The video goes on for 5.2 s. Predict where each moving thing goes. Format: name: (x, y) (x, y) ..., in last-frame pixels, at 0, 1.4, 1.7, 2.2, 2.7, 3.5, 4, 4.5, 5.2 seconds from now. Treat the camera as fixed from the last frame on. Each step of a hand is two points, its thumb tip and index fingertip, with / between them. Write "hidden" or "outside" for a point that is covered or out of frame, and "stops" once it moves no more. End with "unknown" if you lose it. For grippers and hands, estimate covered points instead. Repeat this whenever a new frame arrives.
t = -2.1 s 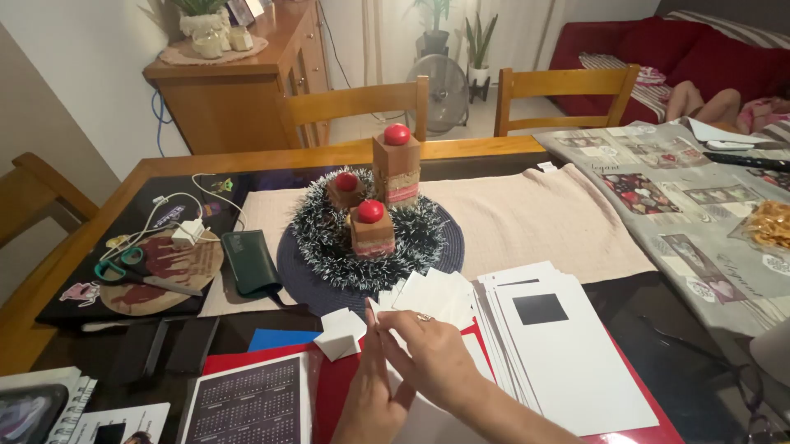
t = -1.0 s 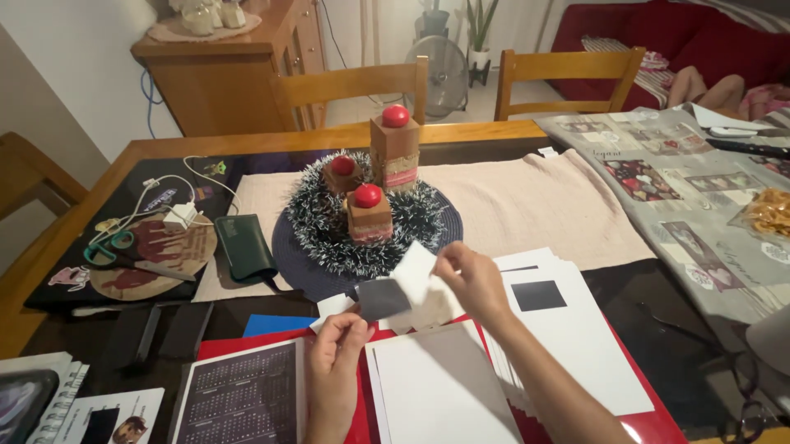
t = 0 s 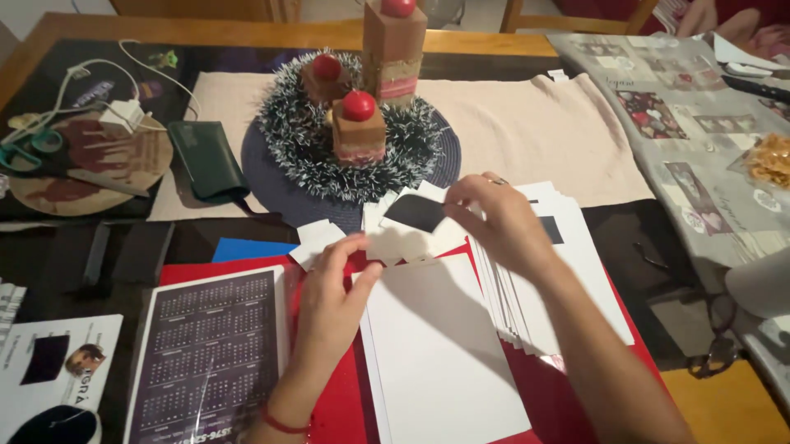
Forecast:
black adhesive magnet square: (415, 212) (414, 299) (414, 299) (409, 299) (407, 299) (417, 291) (432, 272) (578, 217) (542, 238)
white calendar sheet: (438, 352) (438, 352) (438, 352) (438, 352) (438, 352) (455, 356) (461, 341) (601, 274) (558, 279)
left hand: (379, 265)/(367, 242) (381, 335)/(364, 277) (382, 335)/(363, 277) (381, 335)/(363, 275) (382, 334)/(363, 277) (375, 298)/(364, 273) (374, 289)/(356, 303) (369, 291)/(357, 289) (371, 296)/(352, 281)
right hand: (451, 214)/(448, 203) (431, 275)/(428, 281) (428, 278)/(429, 279) (426, 293)/(424, 276) (407, 314)/(397, 286) (449, 276)/(454, 260) (477, 249)/(466, 246) (612, 201)/(613, 204) (533, 199)/(544, 176)

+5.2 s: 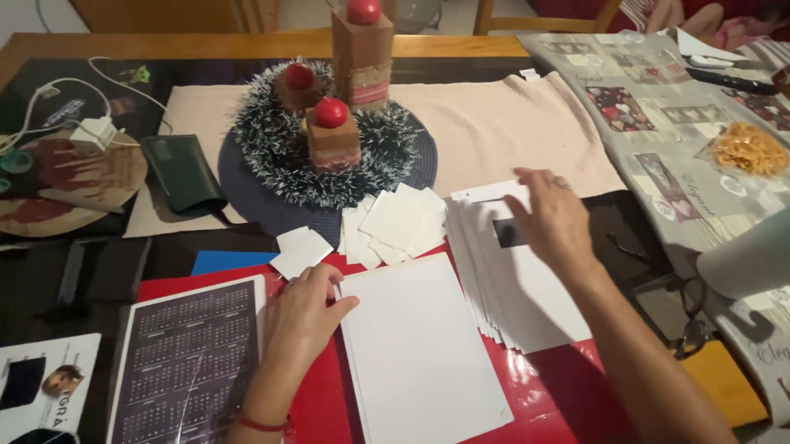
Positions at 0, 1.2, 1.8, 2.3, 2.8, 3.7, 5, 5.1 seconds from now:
black adhesive magnet square: (296, 242) (293, 238) (299, 241) (345, 234) (351, 254) (348, 253) (346, 240) (347, 240)
left hand: (355, 300)/(335, 286) (271, 248)/(267, 235) (281, 249)/(286, 241) (368, 280)/(345, 228) (377, 293)/(357, 238) (363, 296)/(343, 230) stops
right hand: (509, 196)/(518, 172) (286, 272)/(290, 265) (313, 243)/(297, 217) (352, 258)/(344, 240) (351, 252)/(349, 247) (348, 253)/(352, 250) (353, 251)/(347, 242) (353, 249)/(346, 240)

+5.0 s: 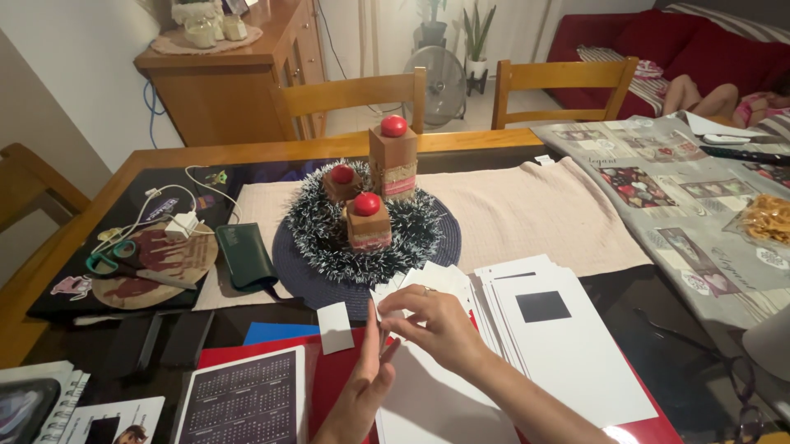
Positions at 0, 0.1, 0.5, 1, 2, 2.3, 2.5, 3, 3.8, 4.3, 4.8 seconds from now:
black adhesive magnet square: (377, 311) (377, 311) (381, 313) (373, 320) (366, 313) (409, 285) (429, 291) (434, 378) (421, 375) stops
white backing paper square: hidden hidden hidden (393, 314) (397, 316) (413, 303) stops
left hand: (384, 362)/(371, 300) (388, 363)/(371, 299) (388, 353)/(376, 302) (366, 333)/(373, 330) (352, 325)/(360, 316) (364, 330)/(365, 320) (394, 382)/(359, 321) (388, 416)/(376, 353) stops
right hand: (382, 321)/(377, 313) (382, 319)/(377, 312) (387, 321)/(389, 317) (392, 316)/(388, 314) (398, 295)/(399, 304) (432, 274)/(433, 271) (456, 276)/(460, 287) (444, 353)/(446, 361) (433, 351)/(436, 358) (428, 349)/(430, 355) (429, 366)/(431, 322)

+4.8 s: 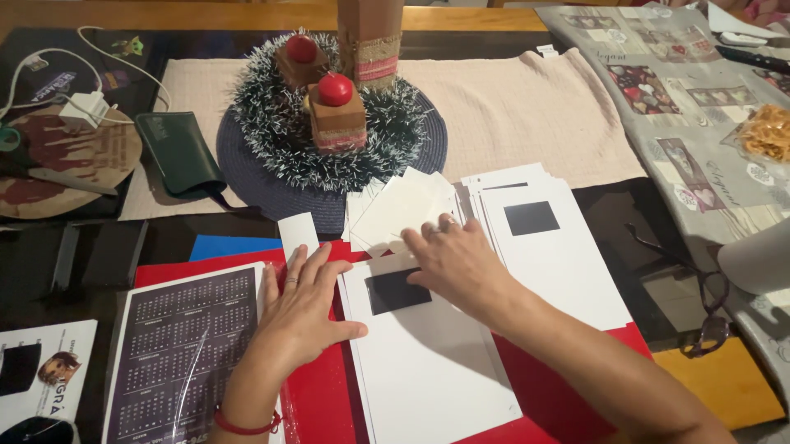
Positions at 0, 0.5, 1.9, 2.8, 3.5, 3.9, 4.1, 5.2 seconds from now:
black adhesive magnet square: (397, 291) (395, 291) (583, 202) (526, 224) stops
white-backed magnet square: (298, 233) (298, 233) (298, 233) (298, 233) (298, 233) (292, 235) (269, 230) (137, 197)
white calendar sheet: (427, 348) (427, 348) (605, 271) (552, 265) stops
left hand: (362, 333)/(349, 267) (363, 331)/(349, 267) (337, 250)/(345, 240) (250, 203)/(266, 188) (122, 408)/(147, 360) outside outside (32, 301)/(78, 295)
right hand: (408, 281)/(413, 236) (389, 304)/(379, 277) (623, 204)/(615, 215) (539, 201)/(556, 170) (347, 275)/(333, 235) (296, 242)/(302, 242) (267, 198)/(260, 198) (124, 245)/(150, 219)

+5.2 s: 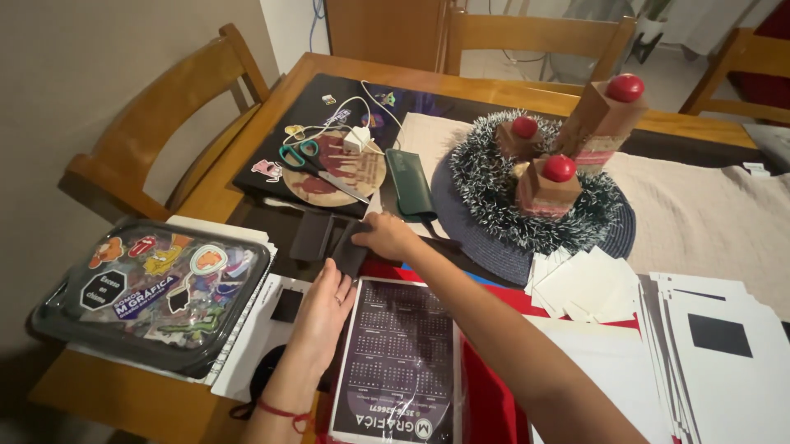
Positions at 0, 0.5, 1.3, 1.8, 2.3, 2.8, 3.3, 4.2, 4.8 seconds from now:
stack of black magnets: (352, 249) (321, 224) (295, 238) (294, 240) (308, 250) (304, 285) (285, 292) (285, 305) (285, 305)
stack of black magnets: (312, 236) (312, 236) (291, 245) (292, 248) (305, 259) (300, 294) (282, 300) (283, 312) (283, 312)
left hand: (328, 261)/(328, 265) (319, 394)/(320, 346) (273, 368)/(269, 339) (288, 416)/(284, 383) (293, 414)/(290, 381) (257, 411)/(234, 389) (218, 384)/(171, 356) (282, 373)/(265, 352) (467, 434)/(471, 399)
right hand: (353, 238)/(366, 223) (314, 218)/(308, 203) (291, 248)/(318, 223) (298, 248)/(316, 227) (318, 253)/(321, 244) (319, 291)/(328, 265) (293, 291)/(303, 271) (517, 395)/(490, 371) (693, 404)/(666, 372)

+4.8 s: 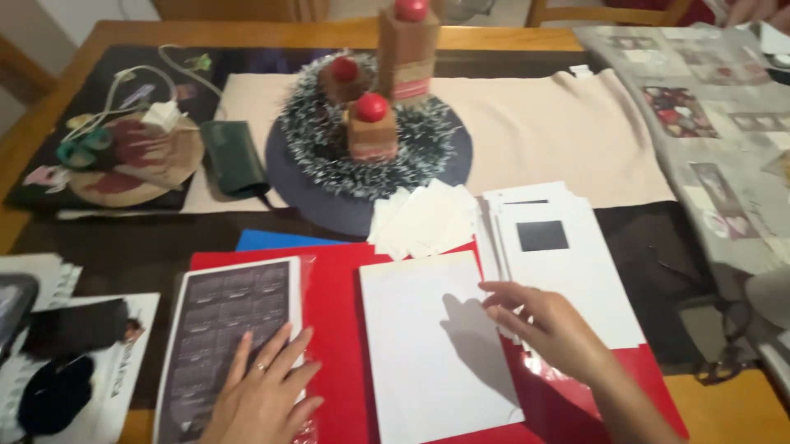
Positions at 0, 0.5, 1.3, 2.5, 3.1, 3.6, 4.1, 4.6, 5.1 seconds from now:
pile of white backing papers: (423, 220) (423, 220) (423, 220) (439, 247) (434, 252) (440, 253) (429, 233) (415, 250) (414, 249)
calendars in plastic wrap: (232, 349) (225, 337) (243, 330) stops
left hand: (317, 399)/(319, 365) (305, 380)/(304, 351) (362, 328)/(359, 296) (419, 257)/(424, 202) (417, 267)/(406, 207) (427, 264)/(430, 205) (422, 217)/(408, 150) (406, 258)/(398, 210) (397, 253)/(382, 199)
right hand: (492, 311)/(479, 287) (496, 369)/(497, 316) (483, 270)/(479, 232) (450, 245)/(426, 197) (459, 257)/(435, 227) (455, 257)/(435, 222) (434, 219)/(427, 205) (428, 246)/(416, 228) (433, 243)/(427, 236)

